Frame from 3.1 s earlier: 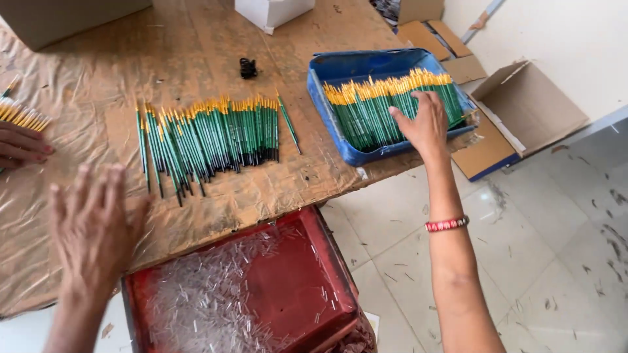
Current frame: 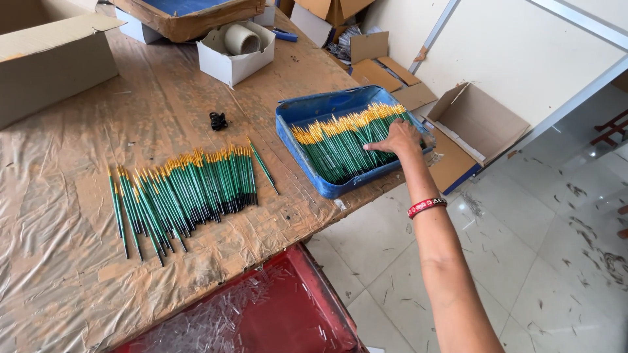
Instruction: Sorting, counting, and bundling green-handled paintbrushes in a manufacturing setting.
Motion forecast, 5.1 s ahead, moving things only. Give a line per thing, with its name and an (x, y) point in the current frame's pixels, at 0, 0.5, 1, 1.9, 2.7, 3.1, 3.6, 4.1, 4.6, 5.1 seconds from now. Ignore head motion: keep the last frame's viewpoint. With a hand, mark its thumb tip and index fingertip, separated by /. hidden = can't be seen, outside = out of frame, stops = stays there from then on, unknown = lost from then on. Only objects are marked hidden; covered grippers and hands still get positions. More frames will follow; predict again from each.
bundle of green paintbrushes: hidden (369, 130) (370, 119) (258, 191) (243, 197) (299, 316) outside (313, 352) outside outside
right hand: (365, 150)/(397, 120) (363, 144)/(379, 136) (371, 135)/(383, 116) (235, 220)/(245, 193) (239, 228)/(246, 211) (294, 346)/(295, 328) outside outside outside outside

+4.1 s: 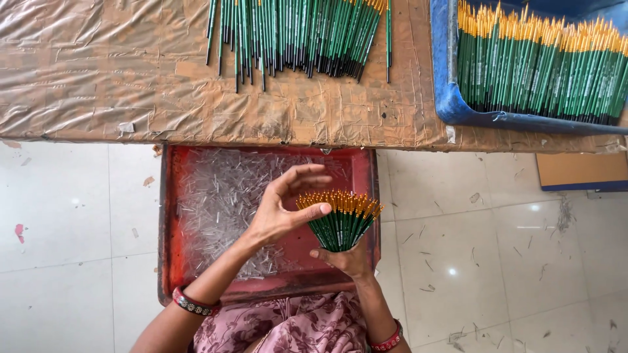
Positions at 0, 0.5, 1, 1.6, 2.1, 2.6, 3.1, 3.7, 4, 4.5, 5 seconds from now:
bundle of green paintbrushes: (339, 222) (332, 222) (319, 223) (321, 218) (334, 218) (342, 212) (332, 216) (329, 219) (329, 221) (349, 208) (340, 216)
single green paintbrush: hidden hidden hidden hidden (266, 93) (297, 179) (297, 187) (294, 187) (265, 167) (304, 283) (329, 297)
single green paintbrush: hidden hidden hidden hidden hidden hidden hidden hidden (306, 194) (346, 313) (366, 323)
left hand: (327, 211)/(323, 169) (345, 222)/(343, 190) (329, 207)/(334, 186) (330, 201)/(337, 181) (238, 69)/(249, 63) (320, 205)/(309, 181) (310, 210)/(301, 194) (305, 207)/(300, 195) (304, 177)/(296, 176) outside outside
right hand: (314, 252)/(325, 227) (306, 250)/(316, 234) (302, 256)/(308, 242) (301, 250)/(308, 242) (313, 256)/(318, 236) (319, 251)/(325, 233) (309, 252)/(316, 230) (306, 252)/(314, 232) (308, 254)/(314, 232) (328, 247)/(333, 229) (320, 250)/(327, 242)

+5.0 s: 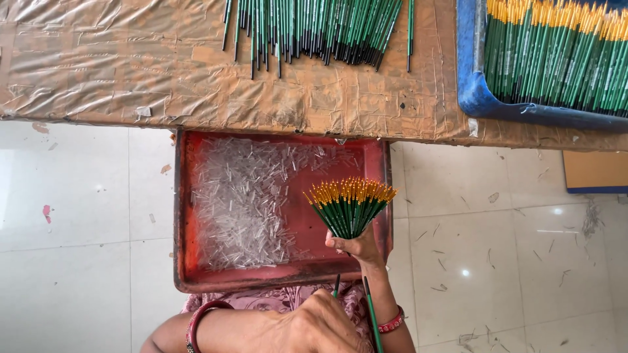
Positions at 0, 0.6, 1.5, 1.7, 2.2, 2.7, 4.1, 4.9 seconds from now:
bundle of green paintbrushes: (349, 208) (345, 210) (376, 207) (373, 210) (394, 203) (441, 239) (386, 221) (386, 204)
single green paintbrush: (337, 288) (336, 288) (308, 165) (295, 46) hidden hidden hidden (273, 19)
single green paintbrush: (373, 316) (372, 315) (350, 211) (346, 212) (373, 199) (428, 218) (363, 209) (358, 198)
left hand: (341, 352)/(334, 347) outside (341, 169)/(335, 155) outside outside (353, 255)/(365, 251) (232, 176)/(242, 168) (277, 185)/(281, 184)
right hand: (328, 241)/(336, 233) (324, 244)/(331, 234) (343, 234)/(340, 221) (340, 231)/(339, 219) (358, 221)/(362, 210) (405, 217)/(414, 218) (355, 221)/(364, 218) (350, 215)/(355, 209)

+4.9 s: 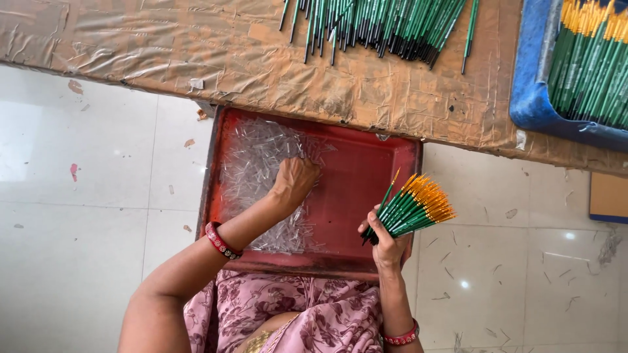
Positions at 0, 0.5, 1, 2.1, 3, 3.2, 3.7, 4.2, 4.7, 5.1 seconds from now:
bundle of green paintbrushes: (410, 209) (423, 207) (422, 220) (404, 213) (399, 225) (396, 225) (411, 217) (416, 225) (384, 216) (415, 212)
single green paintbrush: (385, 199) (390, 196) (372, 208) hidden (386, 190) (386, 190) (386, 190) (386, 190) (386, 190) hidden
left hand: (298, 175)/(301, 175) (288, 164)/(295, 166) (353, 172)/(363, 164) (356, 178)/(363, 169) (362, 170)/(367, 169) (354, 170)/(354, 153) (353, 197)/(353, 185) (363, 166)/(376, 166) (363, 174)/(369, 166) (363, 178)/(372, 175)
right hand: (372, 215)/(378, 209) (383, 211)/(391, 203) (372, 228)/(380, 216) (375, 215)/(377, 217) (371, 222)/(379, 224) (365, 224)/(369, 227) (373, 223)/(379, 219) (369, 226)/(380, 216) (371, 216)/(382, 210) (374, 222)/(383, 208)

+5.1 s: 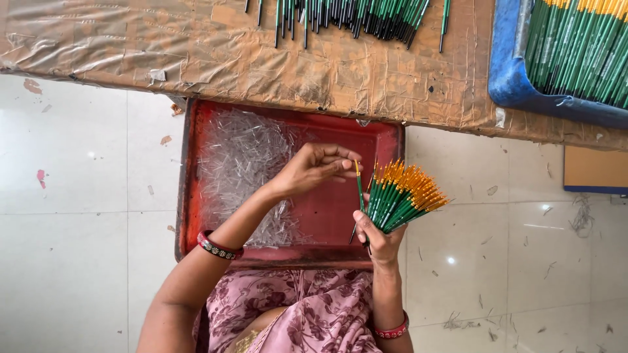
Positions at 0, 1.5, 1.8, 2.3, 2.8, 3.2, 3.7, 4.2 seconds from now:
bundle of green paintbrushes: (400, 198) (404, 209) (406, 209) (405, 208) (377, 214) (357, 210) (374, 200) (398, 191)
single green paintbrush: hidden (360, 197) (360, 196) (359, 195) (346, 193) hidden hidden hidden
left hand: (346, 167)/(356, 163) (348, 158)/(358, 148) (345, 151)/(358, 147) (343, 150)/(353, 148) (343, 156)/(335, 158) (317, 160)/(314, 151) (298, 169)/(301, 167) (292, 153)/(288, 148)
right hand: (360, 210)/(369, 196) (360, 216)/(367, 210) (359, 217)/(367, 211) (358, 216)/(366, 211) (353, 213)/(358, 211) (332, 227)/(333, 222) (342, 212)/(346, 208) (365, 201)/(368, 193)

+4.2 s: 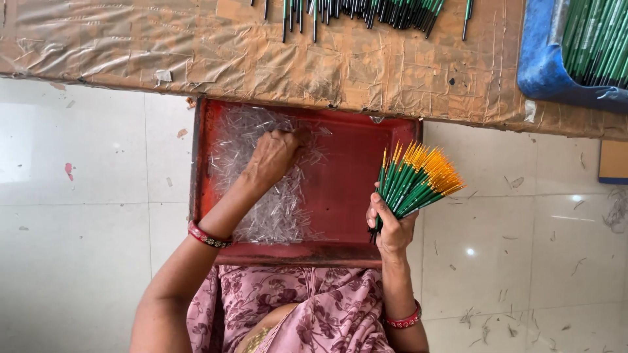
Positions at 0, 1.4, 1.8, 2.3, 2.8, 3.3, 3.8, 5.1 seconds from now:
bundle of green paintbrushes: (410, 184) (427, 189) (418, 200) (403, 198) (417, 196) (418, 209) (395, 192) (402, 192)
single green paintbrush: hidden (381, 185) (371, 197) (365, 194) (358, 195) hidden hidden hidden
single green paintbrush: hidden hidden hidden hidden hidden (371, 194) (347, 189) hidden
left hand: (302, 145)/(298, 140) (343, 161)/(348, 153) (359, 154)/(373, 148) (360, 163)/(363, 159) (357, 173)/(366, 159) (358, 145)/(369, 146) (347, 156)/(349, 144) (349, 164)/(347, 150)
right hand: (375, 195)/(379, 186) (382, 203)/(389, 192) (370, 212)/(378, 200) (366, 204)/(374, 197) (377, 203)/(383, 198) (369, 216)/(380, 205) (375, 199)/(380, 207) (376, 199)/(380, 206)

